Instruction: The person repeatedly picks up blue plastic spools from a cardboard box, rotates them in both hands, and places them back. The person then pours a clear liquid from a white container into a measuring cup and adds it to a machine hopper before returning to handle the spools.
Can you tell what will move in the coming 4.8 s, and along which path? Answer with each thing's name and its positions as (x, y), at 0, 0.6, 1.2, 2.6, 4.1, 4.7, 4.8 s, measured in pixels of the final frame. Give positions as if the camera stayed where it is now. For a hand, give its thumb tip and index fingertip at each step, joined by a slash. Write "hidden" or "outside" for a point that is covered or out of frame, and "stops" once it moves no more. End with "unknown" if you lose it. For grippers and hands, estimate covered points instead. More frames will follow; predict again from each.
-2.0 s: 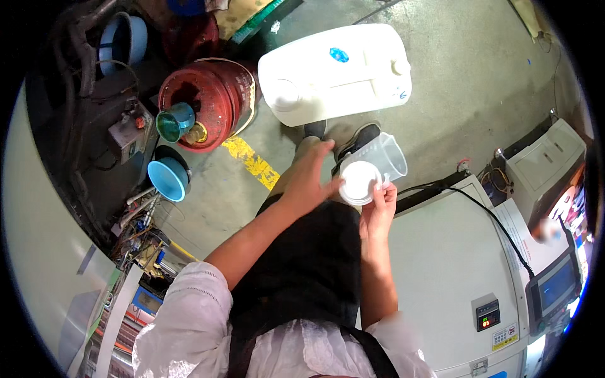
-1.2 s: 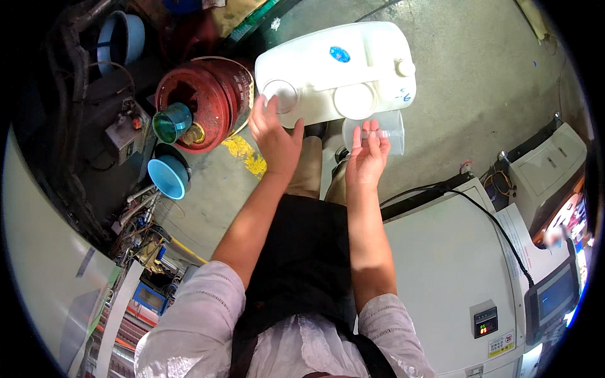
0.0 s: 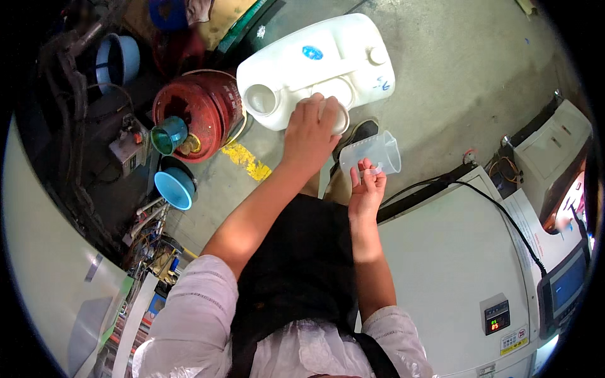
large white plastic jerrycan: (316, 71) (316, 71) (316, 71) (309, 68) (318, 79) (295, 120) (295, 123)
clear plastic measuring cup: (371, 157) (385, 161) (414, 144) (268, 196) (280, 160) (287, 183) (286, 186)
white screw cap: (334, 93) (334, 93) outside outside outside hidden hidden
white inner plug lid: (334, 118) (327, 106) outside (211, 13) hidden hidden hidden
left hand: (332, 135)/(329, 99) (332, 124)/(331, 120) (243, 7)/(239, 9) (283, 219)/(285, 216) (298, 166)/(299, 167) (306, 187)/(309, 188) (305, 190)/(307, 191)
right hand: (369, 169)/(375, 166) (385, 178)/(389, 176) (415, 165)/(414, 165) (339, 83)/(321, 55) (339, 67)/(338, 55) (307, 122)/(303, 107) (305, 127)/(300, 109)

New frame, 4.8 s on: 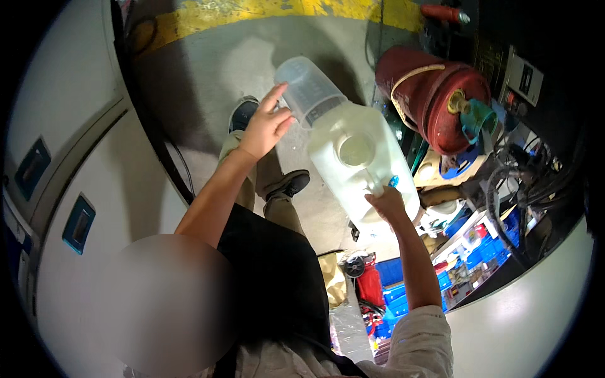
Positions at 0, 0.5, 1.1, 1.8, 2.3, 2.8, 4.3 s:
large white plastic jerrycan: (363, 165) (356, 151) (354, 149) (350, 144) (358, 157) (368, 173) hidden
clear plastic measuring cup: (310, 91) (294, 65) (296, 65) (291, 61) (306, 79) (329, 135) hidden
left hand: (292, 119)/(286, 118) (280, 93)/(274, 93) (272, 84)/(269, 80) (267, 79)/(267, 75) (276, 92)/(276, 92) (304, 140)/(304, 143) unknown
right hand: (366, 196)/(374, 195) (347, 165)/(362, 172) (345, 165)/(360, 169) (341, 155)/(354, 162) (355, 179)/(364, 174) (374, 211)/(380, 204) (366, 204)/(382, 192)

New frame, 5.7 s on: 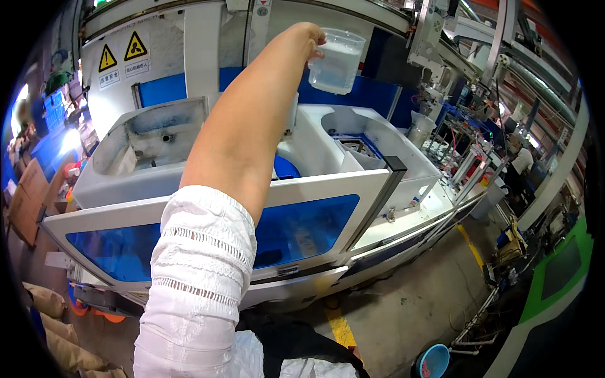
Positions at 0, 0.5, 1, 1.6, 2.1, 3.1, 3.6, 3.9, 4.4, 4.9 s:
clear plastic measuring cup: (337, 61) (348, 73) (333, 76) (304, 90) (231, 133) (332, 323) (357, 360) outside outside outside
left hand: (315, 39)/(313, 45) (336, 51)/(335, 55) (323, 54)/(320, 58) (291, 62)/(288, 66) (246, 127)/(244, 126) (482, 203)/(473, 203) (351, 353)/(349, 350) (309, 373)/(308, 372) outside (322, 377)/(323, 376)
right hand: (336, 348)/(343, 347) (360, 342)/(365, 343) (358, 334)/(361, 335) (354, 324)/(357, 324) (352, 321)/(355, 322) (346, 365)/(348, 367) outside outside outside outside

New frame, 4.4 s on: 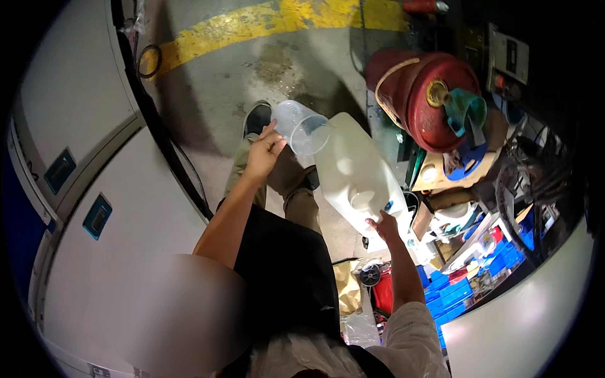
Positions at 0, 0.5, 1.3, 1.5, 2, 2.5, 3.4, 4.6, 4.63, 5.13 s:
large white plastic jerrycan: (361, 180) (343, 168) (317, 144) (305, 136) (295, 127) (283, 119) (266, 108) (345, 182) (346, 185) (360, 249)
clear plastic measuring cup: (302, 128) (298, 95) (289, 61) (284, 57) (285, 55) (280, 49) (282, 51) (300, 119) (298, 122) (200, 285)
left hand: (284, 142)/(282, 140) (277, 115)/(276, 112) (269, 84)/(269, 80) (265, 79)/(265, 75) (264, 75)/(263, 72) (259, 71)/(259, 66) (260, 71)/(261, 64) (275, 133)/(276, 137) (273, 136)/(274, 141) (197, 304)/(204, 301)
right hand: (363, 221)/(378, 210) (344, 201)/(365, 194) (331, 165)/(350, 181) (325, 154)/(343, 170) (323, 150)/(341, 164) (318, 139)/(337, 153) (315, 137)/(332, 147) (353, 205)/(361, 200) (354, 207)/(361, 201) (374, 229)/(388, 210)

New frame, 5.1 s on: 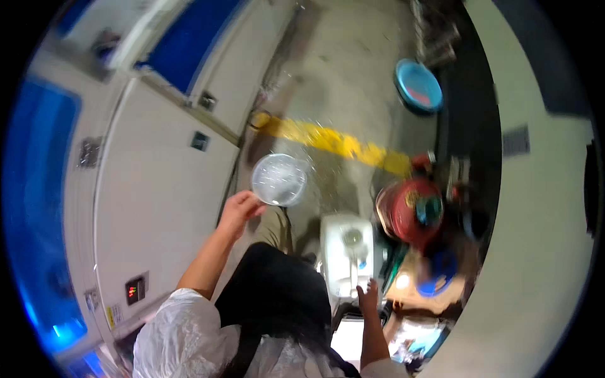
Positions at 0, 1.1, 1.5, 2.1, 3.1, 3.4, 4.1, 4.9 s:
clear plastic measuring cup: (280, 180) hidden hidden hidden (162, 17) (134, 26) hidden hidden
right hand: (357, 288)/(371, 279) (317, 206)/(325, 198) (318, 206)/(328, 200) (320, 221)/(329, 215) (327, 304)/(331, 305) (319, 297)/(325, 298) (327, 334)/(331, 333) (345, 267)/(352, 266)

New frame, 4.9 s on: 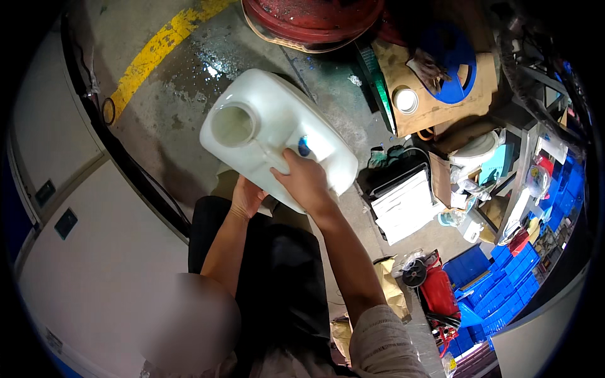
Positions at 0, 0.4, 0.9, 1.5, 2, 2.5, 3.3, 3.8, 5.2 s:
large white plastic jerrycan: (279, 140) (327, 137) (342, 136) stops
white screw cap: (406, 100) (406, 100) (406, 100) (414, 110) (286, 157) (256, 173) (344, 106) (345, 92) (327, 76)
white inner plug lid: (406, 99) (406, 99) (406, 99) (416, 108) (294, 155) (344, 103) hidden hidden hidden
left hand: (247, 164)/(263, 158) (281, 150)/(287, 141) (297, 151)/(300, 145) (294, 158)/(293, 149) (263, 160)/(290, 132) (250, 178)/(256, 150) (351, 138)/(356, 92) (357, 117)/(370, 88) (349, 98)/(345, 71)
right hand: (274, 170)/(287, 156) (331, 163)/(344, 152) (409, 123)/(411, 122) (414, 113)/(415, 118) (308, 196)/(307, 186) (349, 133)/(353, 126) (358, 196)/(388, 177) (326, 272)/(343, 254) (272, 291)/(286, 283)

